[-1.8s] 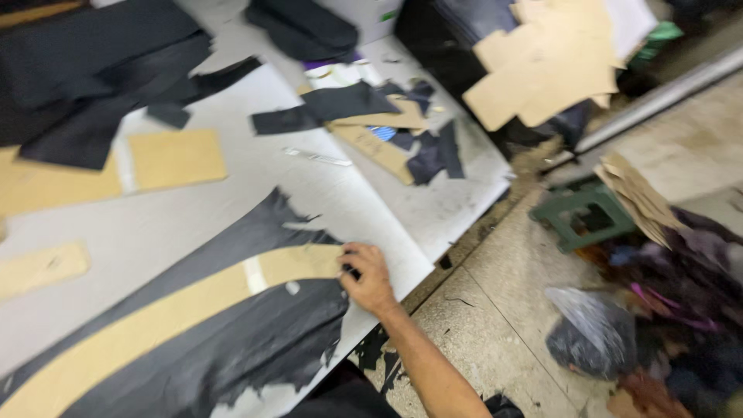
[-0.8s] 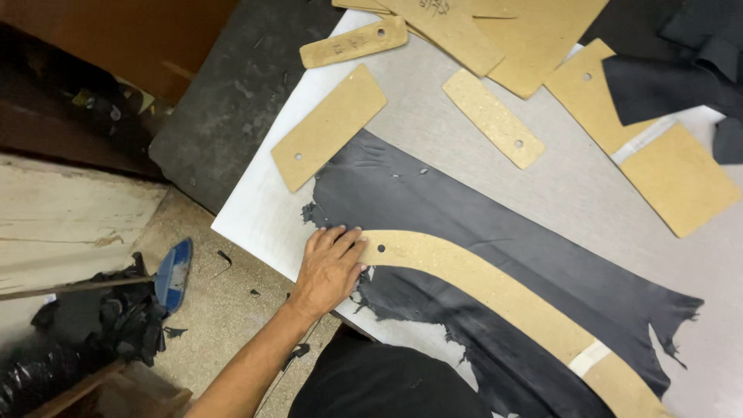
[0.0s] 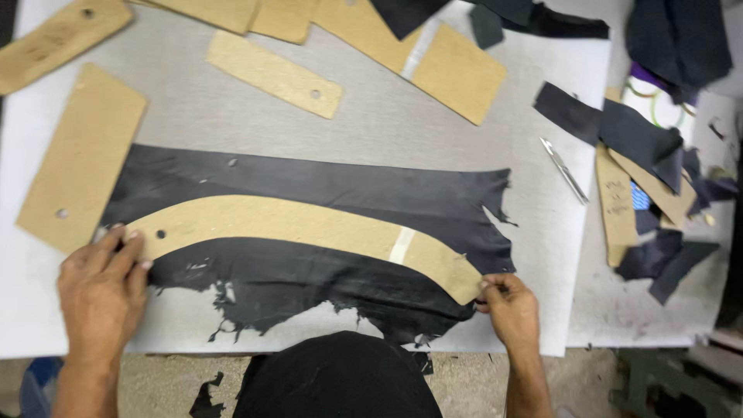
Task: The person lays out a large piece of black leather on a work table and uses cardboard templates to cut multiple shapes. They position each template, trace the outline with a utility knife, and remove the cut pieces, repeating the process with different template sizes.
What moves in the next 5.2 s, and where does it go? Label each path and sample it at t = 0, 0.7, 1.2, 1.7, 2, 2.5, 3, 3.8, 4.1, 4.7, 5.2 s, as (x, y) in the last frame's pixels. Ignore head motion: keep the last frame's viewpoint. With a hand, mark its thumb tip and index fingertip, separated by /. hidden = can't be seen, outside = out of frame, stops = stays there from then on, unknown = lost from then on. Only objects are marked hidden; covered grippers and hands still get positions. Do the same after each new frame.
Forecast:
long curved cardboard template: (319, 225) (336, 200) (329, 193) (320, 202) (317, 200) (333, 197) (335, 194) (318, 198) stops
metal utility knife: (565, 171) (565, 171) (565, 171) (565, 171) (565, 171) (565, 171) (565, 171) (565, 171) (549, 157) (410, 175) (192, 193)
left hand: (146, 264)/(137, 241) (153, 262)/(140, 236) (156, 262)/(138, 234) (144, 271)/(132, 253) (141, 270)/(126, 252) (149, 263)/(120, 233) (153, 255)/(134, 229) (134, 282)/(102, 268) (202, 327)/(179, 309) (270, 277)/(238, 231) (281, 271)/(242, 217)
right hand: (487, 279)/(487, 274) (466, 258)/(481, 242) (470, 245)/(483, 233) (465, 260)/(479, 244) (465, 256)/(477, 241) (469, 256)/(478, 244) (469, 248)/(480, 234) (533, 218)/(548, 202) (553, 167)/(558, 150) (408, 182)/(405, 164) (193, 209)/(169, 200)

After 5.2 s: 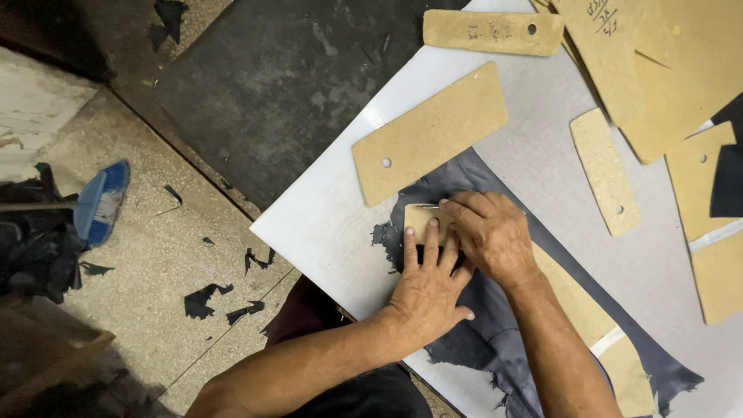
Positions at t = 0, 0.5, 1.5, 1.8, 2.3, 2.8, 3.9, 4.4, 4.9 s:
metal utility knife: (464, 209) (476, 211) (608, 327) (627, 384) outside (652, 373) outside (596, 412) (595, 415)
left hand: (471, 316)/(469, 248) (465, 303)/(471, 254) (551, 376)/(576, 335) (544, 379)/(576, 344) (581, 402)/(607, 376) (565, 417)/(600, 391) (562, 415)/(593, 388) (575, 396)/(621, 394) (562, 390)/(626, 398)
right hand: (455, 221)/(447, 203) (463, 227)/(454, 202) (589, 332)/(596, 307) (616, 384)/(623, 364) outside (638, 369)/(645, 376) outside/(645, 408) (598, 406)/(597, 402) (594, 413)/(589, 414)

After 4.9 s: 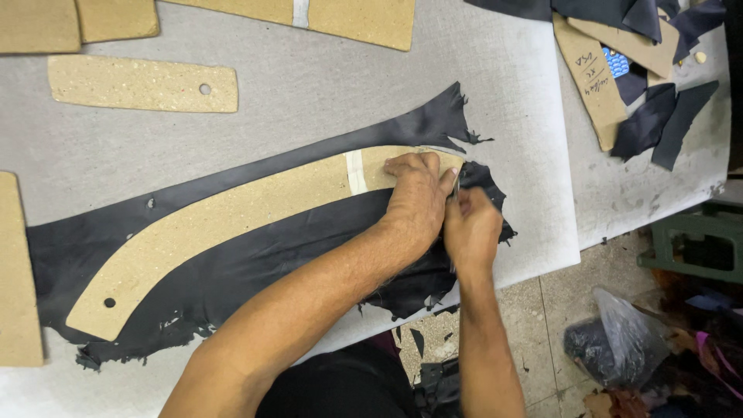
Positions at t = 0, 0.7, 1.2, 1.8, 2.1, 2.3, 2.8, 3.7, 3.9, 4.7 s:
metal utility knife: (455, 197) (459, 170) (469, 131) (498, 123) (276, 275) (147, 299) (188, 318) (197, 264) (251, 224) (397, 188)
left hand: (404, 221)/(447, 164) (409, 198)/(415, 163) (138, 316)/(104, 301) (125, 316)/(105, 295) (143, 242)/(153, 231) (171, 222)/(179, 206) (186, 220)/(191, 211) (169, 268)/(192, 214) (145, 291)/(185, 222) (292, 182)/(339, 176)
right hand: (453, 197)/(457, 198) (450, 171)/(463, 162) (456, 146)/(475, 137) (469, 141)/(483, 126) (285, 279)/(286, 264) (154, 308)/(157, 293) (189, 325)/(191, 316) (214, 272)/(179, 273) (266, 236)/(230, 229) (391, 194)/(374, 187)

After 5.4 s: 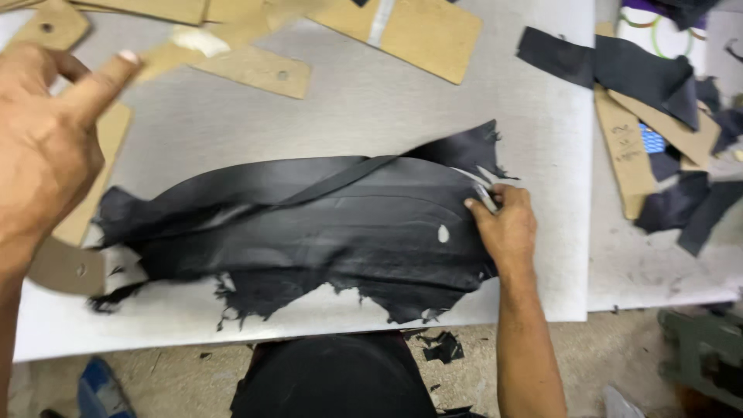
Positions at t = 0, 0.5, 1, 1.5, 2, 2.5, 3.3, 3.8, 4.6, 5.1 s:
long curved cardboard template: (139, 70) (143, 27) outside (236, 60) stops
large black leather piece: (319, 238) (315, 228) (319, 226) (323, 239) (330, 238) (308, 256) (303, 252) (347, 245) (371, 227) (350, 225)
metal utility knife: (488, 200) (481, 183) (372, 166) (432, 193) (427, 174) (377, 142) (503, 184) (529, 226) (524, 213) (528, 210)
curved black leather strip: hidden hidden hidden (280, 185) (323, 174) (293, 168) (127, 41) stops
ragged black leather offcut: (342, 178) (342, 178) (287, 150) (276, 154) (128, 134) stops
right hand: (471, 203)/(494, 192) (461, 196)/(490, 188) (362, 164)/(361, 140) (417, 192)/(426, 186) (420, 177)/(438, 173) (349, 153)/(374, 135) (474, 188)/(499, 177) (511, 221)/(528, 221) (527, 213)/(526, 205) (532, 207)/(531, 204)

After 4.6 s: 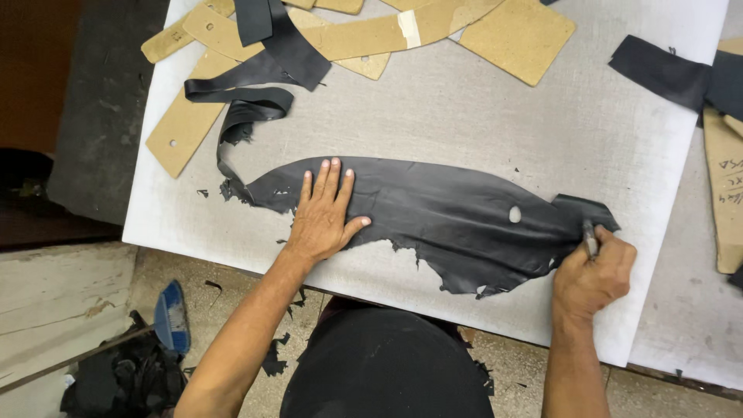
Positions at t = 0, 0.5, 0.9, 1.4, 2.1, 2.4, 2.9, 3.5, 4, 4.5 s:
large black leather piece: (418, 211) (400, 206) (418, 208) (415, 211) (407, 205) (405, 215) stops
metal utility knife: (591, 240) (598, 238) (602, 238) (424, 192) (441, 193) (450, 198) (453, 197) (446, 190) (575, 194) (576, 190)
left hand: (372, 219)/(348, 170) (451, 298)/(466, 231) (391, 202)/(384, 176) (391, 204)/(379, 194) (384, 215)/(399, 212) (402, 210)/(397, 213) (392, 221)/(389, 224) (407, 224)/(414, 195) (461, 256)/(463, 192) (451, 270)/(464, 211)
right hand: (595, 241)/(595, 232) (603, 237)/(603, 233) (612, 238)/(616, 222) (435, 193)/(441, 190) (451, 190)/(455, 189) (457, 187)/(463, 191) (459, 186)/(465, 191) (453, 181)/(459, 184) (584, 182)/(592, 188) (577, 184)/(582, 187)

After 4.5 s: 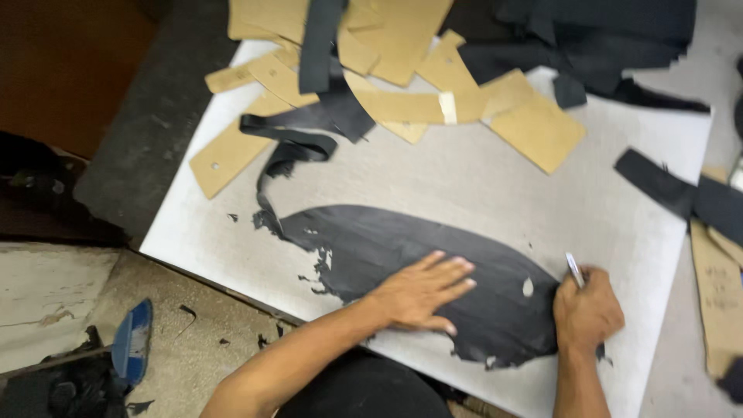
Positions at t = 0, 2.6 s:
wide rectangular cardboard template: (232, 151) (237, 206)
left hand: (456, 332)/(473, 277) (232, 229)/(207, 205)
right hand: (577, 268)/(581, 271) (721, 350)/outside

